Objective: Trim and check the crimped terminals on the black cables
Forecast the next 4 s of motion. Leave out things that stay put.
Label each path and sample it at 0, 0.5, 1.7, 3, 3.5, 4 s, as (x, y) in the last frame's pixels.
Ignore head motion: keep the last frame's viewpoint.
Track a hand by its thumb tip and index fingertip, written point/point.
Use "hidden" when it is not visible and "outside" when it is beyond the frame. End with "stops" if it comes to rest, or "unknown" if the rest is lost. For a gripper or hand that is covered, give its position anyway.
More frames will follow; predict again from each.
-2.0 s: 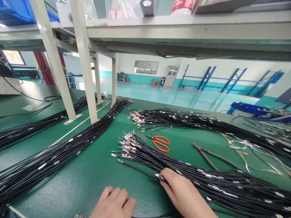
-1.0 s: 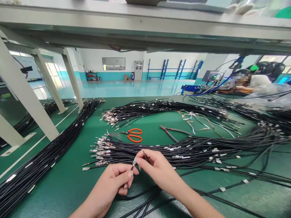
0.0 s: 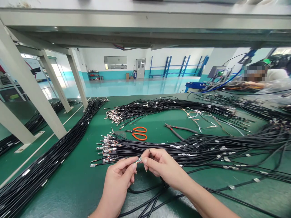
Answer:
black craft knife: (151, 156) (153, 159) (139, 163) (140, 163) stops
left hand: (138, 163)/(138, 159) (138, 163)/(138, 164) (135, 163)/(135, 167) (137, 164)/(138, 168) stops
right hand: (142, 157)/(144, 164) (142, 156)/(143, 164) (141, 163)/(134, 152) (142, 164)/(134, 154) (142, 165)/(134, 154) (143, 163)/(134, 158)

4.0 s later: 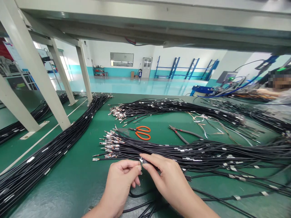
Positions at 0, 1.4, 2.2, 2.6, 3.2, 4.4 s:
black craft knife: (146, 162) (154, 159) (158, 158) (147, 155) (144, 162) (144, 164)
left hand: (142, 164)/(144, 168) (142, 165)/(144, 174) (143, 163)/(143, 163) (139, 159)/(139, 162) (141, 162)/(139, 165) (143, 164)/(141, 165)
right hand: (147, 163)/(138, 157) (145, 157)/(144, 162) (147, 154)/(149, 161) (146, 156)/(150, 167) (144, 163)/(149, 178) (143, 166)/(144, 178)

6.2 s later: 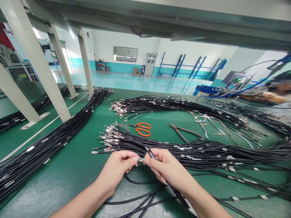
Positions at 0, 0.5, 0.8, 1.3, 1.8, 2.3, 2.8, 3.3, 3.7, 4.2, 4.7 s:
black craft knife: (157, 163) (161, 170) (160, 169) (158, 163) (149, 160) (142, 156) stops
right hand: (143, 157)/(149, 164) (145, 155)/(149, 162) (145, 155)/(148, 163) (144, 152)/(150, 163) (146, 150)/(140, 156) (143, 159)/(137, 149) (143, 160)/(137, 150) (142, 159)/(136, 151) (141, 159)/(135, 149) (142, 160)/(136, 150) (144, 157)/(135, 154)

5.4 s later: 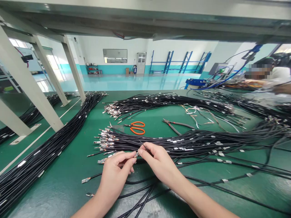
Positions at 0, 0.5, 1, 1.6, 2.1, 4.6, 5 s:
black craft knife: (147, 151) (149, 151) (148, 158) (137, 195) hidden hidden (142, 152)
black cable with crimped terminal: (136, 182) (136, 182) (132, 188) (131, 205) (135, 202) hidden hidden
left hand: (136, 158)/(139, 153) (137, 159)/(137, 157) (123, 159)/(123, 147) (119, 215)/(122, 208) (117, 207)/(119, 214) (119, 139)/(117, 149) (117, 137)/(120, 136)
right hand: (140, 149)/(142, 157) (141, 149)/(143, 157) (143, 160)/(143, 166) (143, 197)/(139, 205) (135, 153)/(133, 156) unknown

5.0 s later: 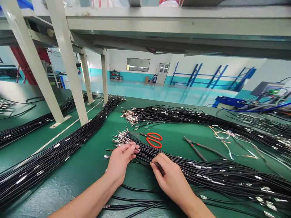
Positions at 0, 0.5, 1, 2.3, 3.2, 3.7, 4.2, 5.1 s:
black craft knife: (160, 168) (168, 166) (168, 164) (166, 163) (165, 164) (154, 180) (143, 189) (155, 183)
black cable with crimped terminal: (145, 161) (151, 194) (152, 192) (151, 195) (150, 194) (141, 195) (130, 188) hidden
left hand: (137, 145)/(138, 145) (156, 170)/(154, 180) (153, 170)/(151, 166) (153, 174)/(153, 170) (152, 173)/(151, 170) (135, 168)/(139, 171) outside (132, 157)/(133, 158)
right hand: (154, 162)/(152, 167) (156, 160)/(153, 165) (156, 159)/(155, 165) (155, 162)/(153, 167) (153, 162)/(154, 167) (149, 176)/(144, 180) (146, 188)/(142, 193) (148, 181)/(148, 186)

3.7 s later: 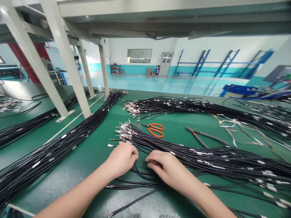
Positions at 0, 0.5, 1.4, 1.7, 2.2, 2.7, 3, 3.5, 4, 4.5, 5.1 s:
black craft knife: (155, 163) (145, 172) (156, 165) (172, 151) (167, 152) (165, 153) (165, 153) (165, 153) (165, 153) (147, 180) hidden
black cable with crimped terminal: (143, 176) (133, 171) hidden hidden hidden hidden hidden hidden hidden hidden hidden
black cable with crimped terminal: hidden hidden (139, 162) (150, 173) (144, 177) (144, 176) (145, 176) (145, 177) (144, 177) (132, 179) (141, 179)
black cable with crimped terminal: hidden hidden (119, 146) (119, 146) (119, 146) (119, 146) (119, 146) (119, 146) (119, 146) (119, 146) (133, 149)
left hand: (137, 153)/(141, 156) (127, 205)/(128, 196) (133, 143)/(135, 144) (155, 163)/(155, 166) (151, 156)/(151, 156) (150, 156)/(149, 163) (151, 155)/(151, 161) (150, 156)/(152, 151) (147, 156)/(152, 156) (121, 166)/(128, 160) (122, 185)/(129, 182)
right hand: (151, 160)/(146, 164) (147, 171)/(144, 175) (150, 164)/(149, 168) (157, 147)/(158, 153) (155, 147)/(155, 153) (155, 148)/(158, 159) (155, 148)/(158, 159) (155, 148)/(159, 158) (154, 148)/(157, 158) (146, 183)/(142, 185) (158, 158)/(152, 158)

